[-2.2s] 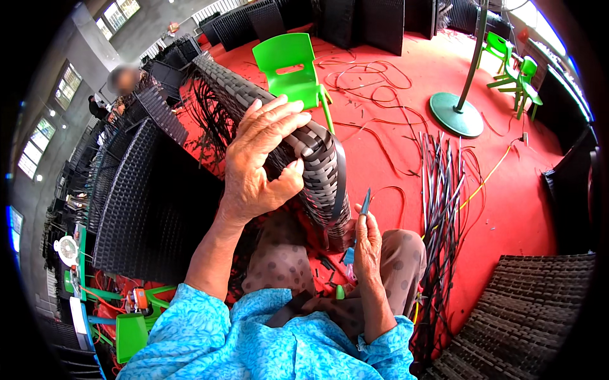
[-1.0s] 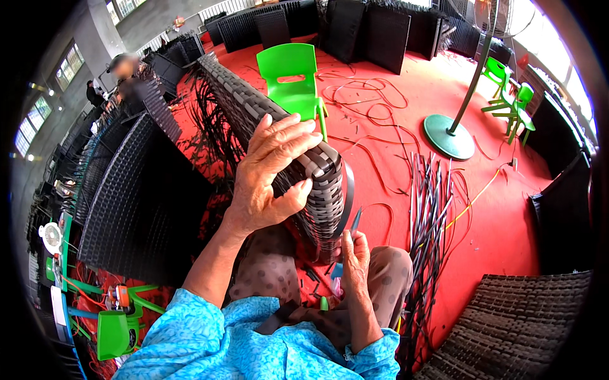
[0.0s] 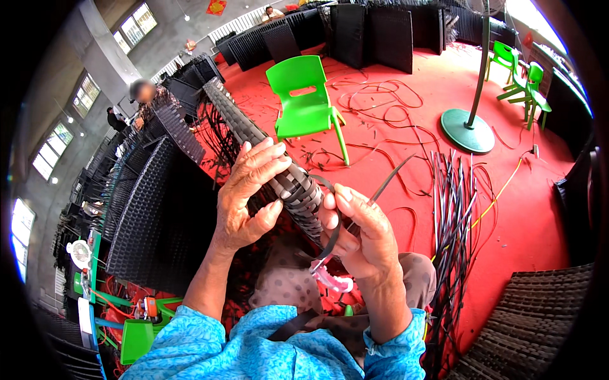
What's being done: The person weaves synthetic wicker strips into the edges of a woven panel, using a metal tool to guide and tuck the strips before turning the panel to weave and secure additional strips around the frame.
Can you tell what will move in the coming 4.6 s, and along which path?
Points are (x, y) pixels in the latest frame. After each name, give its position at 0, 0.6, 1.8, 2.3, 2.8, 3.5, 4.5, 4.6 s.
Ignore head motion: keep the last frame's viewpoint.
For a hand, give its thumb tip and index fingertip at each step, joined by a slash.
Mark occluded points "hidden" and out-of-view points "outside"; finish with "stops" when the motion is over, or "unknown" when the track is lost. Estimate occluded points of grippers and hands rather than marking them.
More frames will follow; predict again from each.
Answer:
gray-brown woven wicker panel: (262, 157) (279, 174) (254, 185) (244, 178) (264, 186) (266, 183) (251, 161) (250, 160)
metal weaving blade with pink-wrapped end: (354, 224) (301, 243) (281, 254) (276, 258) (262, 264) (303, 273) (398, 211) (399, 207)
long dark synthetic wicker strip: (335, 228) (269, 246) (265, 237) (262, 238) (248, 238) (282, 228) (340, 218) (340, 218)
left hand: (278, 200)/(285, 157) (265, 210)/(274, 171) (262, 228)/(267, 180) (266, 232)/(268, 181) (254, 235)/(253, 186) (268, 228)/(268, 182) (308, 177)/(322, 143) (310, 175)/(323, 144)
right hand: (345, 187)/(326, 199) (286, 216)/(265, 230) (258, 226)/(246, 241) (254, 230)/(244, 220) (237, 244)/(235, 228) (270, 253)/(263, 237) (402, 211)/(394, 187) (402, 209)/(394, 183)

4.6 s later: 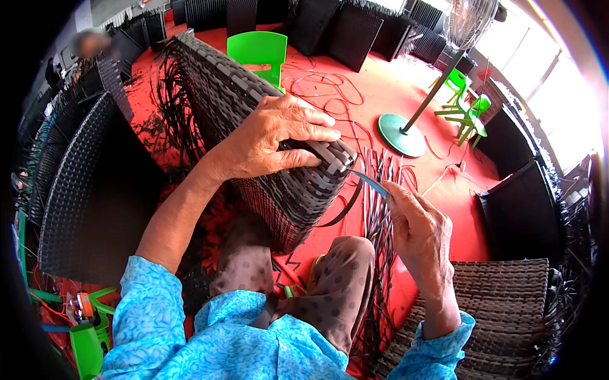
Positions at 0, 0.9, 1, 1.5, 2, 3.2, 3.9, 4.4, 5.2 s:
gray-brown woven wicker panel: (247, 135) (252, 136) (251, 136) (251, 134) (256, 131) (250, 129) (244, 128) (256, 127) (269, 139)
metal weaving blade with pink-wrapped end: (392, 201) (398, 193) (397, 191) (396, 177) (392, 174) (382, 171) (380, 175) (386, 162) (399, 158)
left hand: (314, 163)/(333, 136) (321, 162)/(331, 131) (319, 164)/(330, 131) (315, 168)/(321, 136) (316, 170)/(319, 138) (309, 177)/(313, 144) (313, 174)/(316, 144) (318, 171)/(320, 140) (318, 160)/(319, 133)
right hand: (393, 203)/(391, 182) (399, 197)/(395, 175) (400, 195)/(393, 174) (399, 179)/(389, 163) (391, 175)/(378, 163) (385, 172)/(374, 165) (360, 181)/(356, 178) (368, 170)/(381, 160) (323, 222)/(317, 208)

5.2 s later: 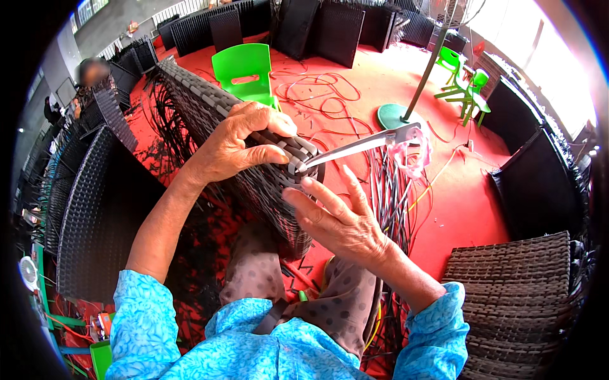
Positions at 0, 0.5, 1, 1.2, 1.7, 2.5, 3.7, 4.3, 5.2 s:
gray-brown woven wicker panel: (238, 147) (242, 153) (245, 160) (245, 161) (245, 163) (240, 165) (213, 155) (211, 151) (219, 150)
long dark synthetic wicker strip: (321, 176) (320, 193) (321, 197) (314, 234) (359, 231) (378, 230) (352, 224) (270, 136) (317, 268)
right hand: (310, 222)/(302, 209) (321, 231)/(315, 220) (316, 229)/(312, 219) (300, 290)/(304, 286) (369, 358)/(368, 352) (444, 327)/(444, 327) (375, 240)/(379, 238) (272, 146)/(269, 114) (342, 185)/(345, 178)

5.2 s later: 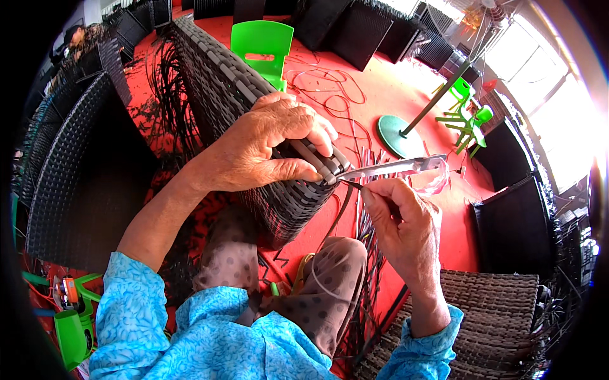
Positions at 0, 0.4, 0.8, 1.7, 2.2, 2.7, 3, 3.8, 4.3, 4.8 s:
gray-brown woven wicker panel: (245, 128) (245, 128) (240, 127) (226, 134) (217, 140) (228, 139) (231, 136) (228, 137) (225, 140) (220, 151)
metal weaving blade with pink-wrapped end: (398, 167) (398, 167) (398, 167) (366, 190) (380, 171) (380, 171) (380, 171) (380, 171) (359, 182) (477, 160)
long dark synthetic wicker strip: (316, 271) (315, 275) (310, 279) (316, 302) (316, 302) (313, 300) (309, 296) (315, 305) stops
left hand: (316, 183)/(320, 150) (315, 182)/(316, 154) (311, 185)/(309, 160) (301, 159)/(283, 153) (298, 149)/(281, 149) (318, 146)/(303, 139) (321, 146)/(307, 135) (317, 139)/(314, 130) (307, 236)/(310, 191) (283, 221)/(296, 198)
right hand: (367, 195)/(370, 189) (365, 185)/(364, 177) (355, 191)/(353, 176) (367, 190)/(378, 173) (361, 194)/(382, 150) (349, 200)/(349, 188) (349, 205)/(345, 190) (360, 207)/(359, 196) (353, 186)/(358, 173) (466, 154)/(463, 154)

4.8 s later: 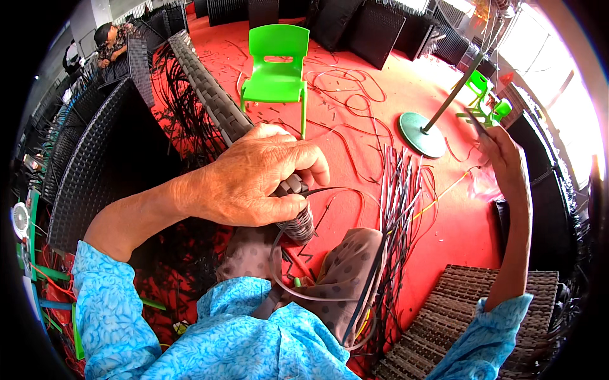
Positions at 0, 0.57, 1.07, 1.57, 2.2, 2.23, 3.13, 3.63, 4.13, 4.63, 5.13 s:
gray-brown woven wicker panel: (243, 138) (257, 139) (253, 137) (258, 131) (265, 127) (265, 127) (258, 126) (257, 125) (267, 127) (268, 135) (247, 134)
metal weaving blade with pink-wrapped end: (487, 142) (370, 179) (348, 190) (370, 182) (349, 201) (344, 204) (333, 207) (331, 206) (345, 198) (336, 209) (316, 218)
long dark synthetic wicker strip: (319, 298) (319, 298) (319, 298) (337, 296) (375, 260) (373, 260) (396, 247) (377, 236) (277, 191) (337, 169) (316, 174)
left hand: (300, 200)/(312, 179) (323, 156)/(336, 123) (312, 111)/(320, 101) (313, 183)/(290, 182) (322, 189)/(304, 176) (322, 185)/(304, 177) (312, 203)/(278, 190) (307, 190)/(290, 200) (137, 224)/(133, 235) (269, 205)/(261, 184) (251, 220)/(241, 219)
right hand: (476, 137)/(474, 138) (345, 186)/(346, 167) (342, 190)/(336, 175) (341, 178)/(340, 166) (304, 203)/(328, 163) (303, 203)/(328, 162) (311, 193)/(332, 156) (301, 196)/(326, 160) (315, 181)/(337, 147) (300, 197)/(331, 160) (295, 212)/(320, 180)

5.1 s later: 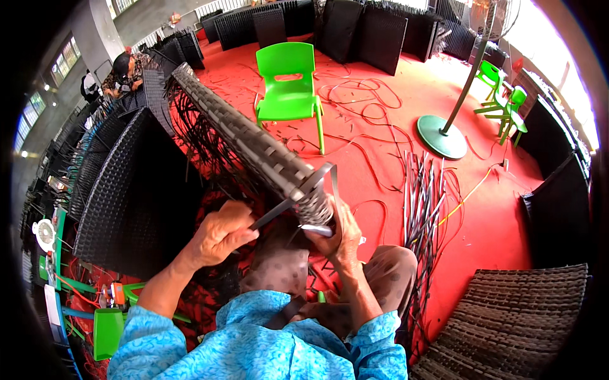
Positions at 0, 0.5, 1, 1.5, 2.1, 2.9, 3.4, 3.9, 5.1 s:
gray-brown woven wicker panel: (252, 152) (239, 170) (242, 169) (276, 153) (279, 154) (290, 167) (291, 169) (285, 165) (289, 170)
metal weaving blade with pink-wrapped end: (325, 231) (324, 232) (322, 244) (327, 269) (325, 255) (382, 229) (403, 219) (361, 251) (321, 271)
long dark synthetic wicker strip: (309, 185) (313, 200) (313, 200) (375, 216) (278, 237) (327, 206) (345, 193) (342, 205) (287, 235)
left hand: (254, 234)/(246, 233) (220, 258)/(219, 254) (226, 163)/(211, 173) (316, 248)/(290, 230) (231, 269)/(221, 270) (318, 229)/(301, 231) (326, 227)/(311, 224) (318, 224)/(290, 229) (283, 234)/(266, 248)
right hand: (304, 226)/(327, 192) (307, 223)/(325, 196) (301, 235)/(321, 208) (307, 252)/(332, 231) (309, 232)/(349, 202) (349, 205)/(342, 225) (363, 203)/(358, 212) (327, 231)/(356, 209) (292, 243)/(336, 203)

